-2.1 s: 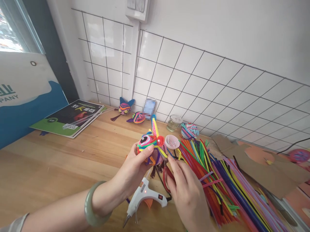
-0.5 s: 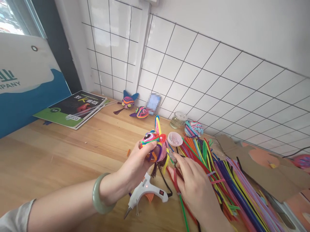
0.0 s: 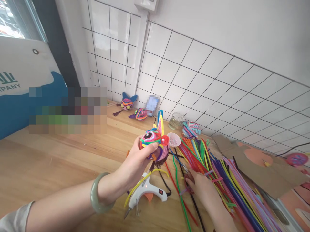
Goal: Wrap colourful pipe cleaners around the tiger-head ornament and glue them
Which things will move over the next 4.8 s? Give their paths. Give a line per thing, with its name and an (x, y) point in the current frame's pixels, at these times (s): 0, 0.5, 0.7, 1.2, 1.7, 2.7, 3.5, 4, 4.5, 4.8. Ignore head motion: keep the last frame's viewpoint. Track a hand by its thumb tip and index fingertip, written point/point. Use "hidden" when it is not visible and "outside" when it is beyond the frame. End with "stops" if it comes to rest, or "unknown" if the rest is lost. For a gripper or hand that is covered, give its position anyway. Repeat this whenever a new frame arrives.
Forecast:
colourful tiger-head ornament: (155, 144) (158, 146) (159, 147) (168, 145) (171, 144) (160, 136) (150, 124) (153, 130) stops
bent yellow pipe cleaner: (144, 179) (144, 179) (144, 179) (144, 179) (144, 179) (144, 179) (192, 163) (163, 174) (157, 167) (204, 144)
left hand: (158, 142)/(154, 137) (163, 147)/(156, 139) (164, 150)/(157, 140) (171, 159)/(162, 134) (163, 146)/(163, 135) (151, 130)/(154, 122) (141, 118)/(149, 114) (144, 121)/(151, 116) stops
right hand: (191, 175)/(187, 172) (173, 169)/(166, 152) (174, 170)/(167, 154) (179, 163)/(181, 149) (180, 159)/(181, 146) (171, 163)/(170, 151) (202, 167)/(197, 167) (148, 194)/(152, 195) (166, 171)/(164, 175) (206, 161)/(205, 161)

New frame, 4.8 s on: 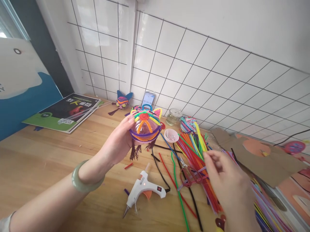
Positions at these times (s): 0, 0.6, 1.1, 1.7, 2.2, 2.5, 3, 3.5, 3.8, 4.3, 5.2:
colourful tiger-head ornament: (146, 126) (146, 126) (148, 129) (149, 131) (153, 136) (153, 137) (158, 140) (163, 142) (163, 142) stops
white hot glue gun: (143, 186) (143, 186) (139, 186) (192, 162) (200, 159) (205, 152) (204, 150) (205, 155) (197, 157) (190, 160) (190, 159)
bent yellow pipe cleaner: (200, 139) (219, 170) stops
left hand: (136, 118)/(144, 114) (137, 119)/(145, 114) (138, 119)/(146, 115) (142, 124)/(145, 117) (154, 137)/(151, 124) (151, 133)/(152, 125) (150, 134)/(153, 127) (155, 138)/(157, 131) (154, 136)/(148, 139) (154, 137)/(145, 143) (158, 145)/(151, 131)
right hand: (203, 156)/(202, 156) (184, 157)/(182, 160) (145, 185)/(157, 190) (200, 165)/(189, 177) (197, 165)/(191, 177) (206, 157)/(193, 162) (184, 160)/(189, 154) (181, 163)/(185, 157) (174, 162)/(176, 156) (172, 166)/(173, 170) (172, 166)/(171, 156)

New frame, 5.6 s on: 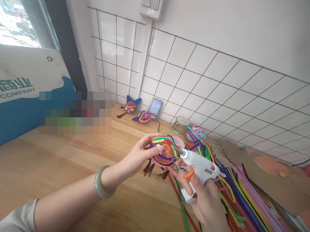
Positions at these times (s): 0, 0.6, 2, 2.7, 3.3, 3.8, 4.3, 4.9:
colourful tiger-head ornament: (163, 151) (157, 155) (158, 156) (158, 156) (158, 156) (158, 156) (158, 157) (154, 136)
white hot glue gun: (199, 168) (199, 178) (192, 177) (193, 178) (194, 178) (196, 177) (217, 177) (171, 178)
left hand: (165, 147)/(161, 137) (166, 151)/(163, 142) (167, 157)/(163, 143) (167, 157)/(163, 144) (167, 156)/(163, 144) (167, 156)/(163, 144) (166, 154)/(163, 141) (155, 134)/(152, 122)
right hand: (189, 174)/(181, 171) (190, 177)/(192, 169) (188, 177)/(190, 169) (188, 176)/(190, 169) (189, 176)/(190, 168) (190, 177)/(191, 168) (200, 176)/(199, 179) (169, 184)/(171, 185)

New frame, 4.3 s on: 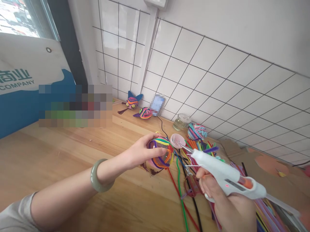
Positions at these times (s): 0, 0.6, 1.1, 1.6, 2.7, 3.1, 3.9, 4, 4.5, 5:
colourful tiger-head ornament: (160, 153) (156, 132) (164, 140) (174, 159) (173, 159) stops
white hot glue gun: (222, 175) (173, 175) (163, 180) stops
left hand: (168, 151)/(165, 138) (157, 131)/(154, 119) (164, 148)/(164, 126) (170, 170)/(177, 147) (171, 167)/(172, 149) stops
right hand: (202, 174)/(200, 176) (169, 180)/(171, 181) (169, 169)/(169, 163) (187, 168)/(176, 154) (183, 169)/(176, 150) (181, 168)/(176, 149) stops

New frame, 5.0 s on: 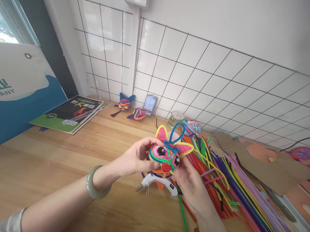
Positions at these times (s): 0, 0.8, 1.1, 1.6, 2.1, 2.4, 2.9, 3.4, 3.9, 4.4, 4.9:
left hand: (163, 167)/(163, 148) (163, 166)/(163, 147) (163, 166)/(163, 148) (163, 164)/(162, 148) (162, 165)/(162, 148) (162, 164)/(162, 148) (162, 165)/(161, 147) (166, 168)/(165, 150) (167, 170)/(166, 151) (162, 155)/(166, 151) (155, 148)/(165, 149)
right hand: (174, 166)/(169, 149) (170, 168)/(167, 153) (169, 168)/(167, 154) (171, 167)/(168, 149) (171, 166)/(168, 149) (170, 167)/(168, 150) (171, 166)/(169, 147) (169, 164)/(178, 143) (170, 165)/(177, 146) stops

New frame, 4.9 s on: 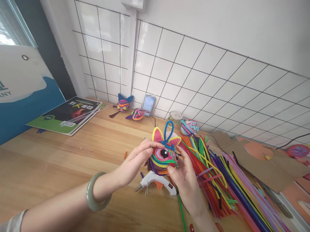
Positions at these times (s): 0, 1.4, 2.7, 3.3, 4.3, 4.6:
colourful tiger-head ornament: (164, 156) (164, 154) (167, 152) (178, 153) (181, 146) (186, 146)
left hand: (152, 148)/(163, 149) (167, 170)/(165, 141) (167, 170)/(161, 139) (160, 162)/(165, 165) (146, 182)/(146, 187) (145, 153)/(143, 160)
right hand: (169, 163)/(175, 145) (171, 161)/(174, 145) (176, 157)/(176, 144) (171, 165)/(197, 148) (188, 151)/(193, 141) (194, 151)/(195, 140)

